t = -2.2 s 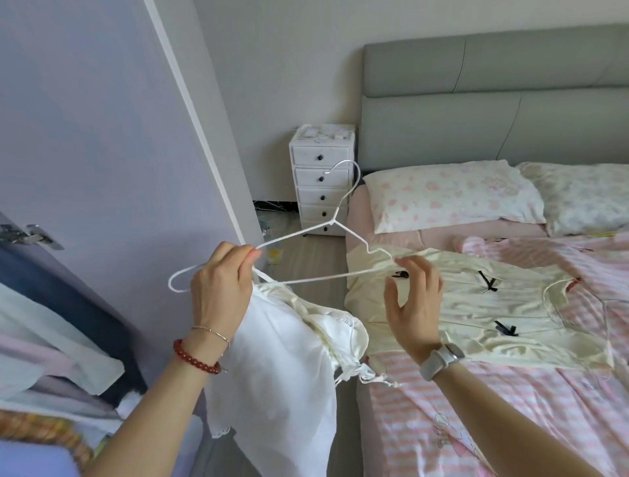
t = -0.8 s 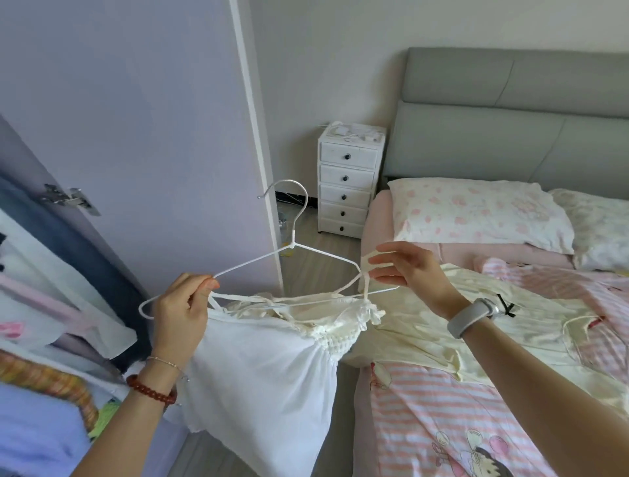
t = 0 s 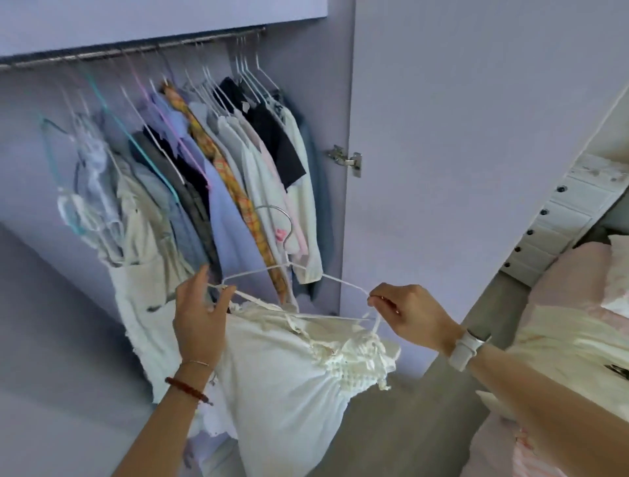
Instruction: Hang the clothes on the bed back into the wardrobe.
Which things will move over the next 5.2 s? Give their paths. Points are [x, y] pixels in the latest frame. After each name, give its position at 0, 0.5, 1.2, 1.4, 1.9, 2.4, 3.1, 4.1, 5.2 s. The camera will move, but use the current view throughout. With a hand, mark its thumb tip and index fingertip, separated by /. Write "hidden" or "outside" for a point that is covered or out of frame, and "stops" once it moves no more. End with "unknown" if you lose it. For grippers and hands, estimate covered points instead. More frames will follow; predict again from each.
white strappy top on a wire hanger: [287, 379] [145, 397] [95, 327] [54, 318] [60, 338] [42, 306] [58, 285] [54, 256] hidden
left hand: [229, 286]/[209, 266] [44, 318]/[48, 341] [14, 286]/[12, 278] outside outside outside outside [31, 212]/outside [527, 350]/[527, 329]
right hand: [373, 295]/[371, 304] [166, 278]/[187, 292] [135, 206]/[143, 219] [73, 210]/[80, 226] [52, 250]/[67, 258] [2, 202]/[11, 214] [59, 187]/[63, 199] [70, 178]/[79, 176] [615, 383]/[599, 364]

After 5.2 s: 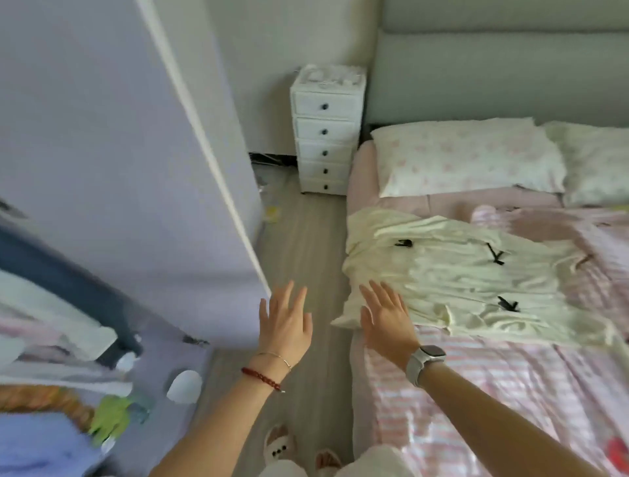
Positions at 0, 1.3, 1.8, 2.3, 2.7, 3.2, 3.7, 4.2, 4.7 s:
cream dress with black bows on a hanger: [462, 280] [464, 255] [434, 316] [245, 430] outside hidden hidden hidden outside
left hand: [305, 311]/[301, 286] [452, 273]/[447, 276] [406, 299]/[386, 308] [196, 390]/[200, 411] outside unknown
right hand: [363, 305]/[360, 282] [584, 306]/[577, 310] [515, 326]/[516, 351] [302, 341]/[319, 356] outside/[13, 472] unknown

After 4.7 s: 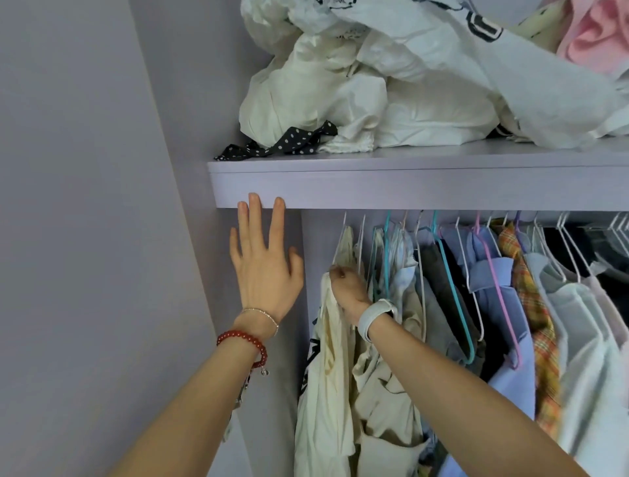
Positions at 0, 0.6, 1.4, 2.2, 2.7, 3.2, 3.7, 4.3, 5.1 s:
white strappy top on a wire hanger: [361, 256] [361, 256] [341, 293] hidden hidden hidden hidden hidden hidden
cream dress with black bows on a hanger: [326, 384] [337, 385] [322, 375] [311, 349] stops
light blue checked garment on a hanger: [398, 266] [398, 266] [355, 280] [358, 286] stops
bunch of beige, denim and dark trousers on hangers: [428, 325] [428, 325] [428, 325] [422, 356] [420, 365] [417, 370] [391, 375] [403, 372] [376, 335]
bunch of blue, plaid and pale shirts on hangers: [541, 344] [541, 344] [541, 344] [541, 344] [541, 344] [541, 344] [541, 344] [541, 344] [558, 382]
left hand: [288, 250]/[277, 200] [366, 277]/[349, 255] [326, 267]/[322, 252] [435, 291]/[409, 266] [416, 292]/[417, 279] [407, 293]/[411, 281] [391, 289]/[396, 278] [452, 284]/[436, 262] [514, 302]/[494, 281]
right hand: [335, 267]/[331, 270] [413, 300]/[408, 301] [344, 297]/[348, 271] [483, 303]/[487, 292] [456, 307]/[452, 302] [470, 315]/[476, 284] [407, 300]/[409, 274] [511, 327]/[500, 309] [586, 308]/[582, 288]

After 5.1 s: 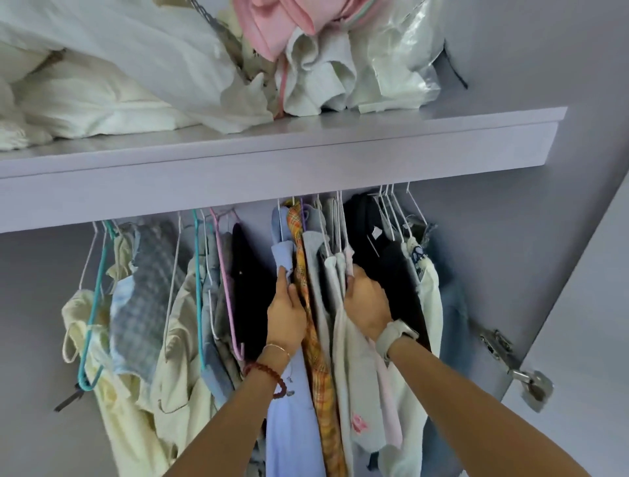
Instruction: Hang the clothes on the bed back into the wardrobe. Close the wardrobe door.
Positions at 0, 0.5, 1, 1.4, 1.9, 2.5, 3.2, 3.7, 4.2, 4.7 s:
bunch of blue, plaid and pale shirts on hangers: [322, 354] [295, 354] [311, 345] [293, 376] stops
pale wardrobe door with white edge: [585, 344] [585, 344] [585, 344] [585, 344] [585, 344] [585, 344] hidden hidden [487, 50] [441, 243]
left hand: [291, 285]/[280, 265] [284, 280]/[269, 266] [325, 298]/[306, 264] [322, 289]/[309, 255] [330, 302]/[319, 265] outside unknown
right hand: [350, 276]/[352, 257] [316, 283]/[309, 273] [391, 266]/[428, 233] [392, 264]/[399, 239] [401, 296]/[413, 264] outside unknown

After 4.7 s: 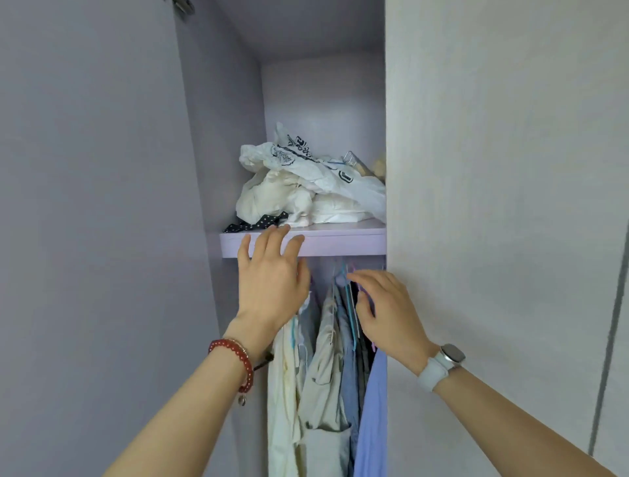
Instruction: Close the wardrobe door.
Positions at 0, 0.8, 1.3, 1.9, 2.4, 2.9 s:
pale wardrobe door with black handle strip: [98, 246] [94, 357] [243, 360] [288, 271] [291, 254] [288, 257]
left hand: [300, 260]/[297, 249] [15, 390]/outside [249, 368]/[242, 315] [378, 289]/[388, 262] [377, 274]/[375, 244] [375, 272]/[374, 242]
right hand: [362, 291]/[347, 277] [162, 396]/[142, 376] [303, 360]/[291, 329] [389, 336]/[388, 296] [390, 314]/[387, 279] [394, 296]/[400, 272]

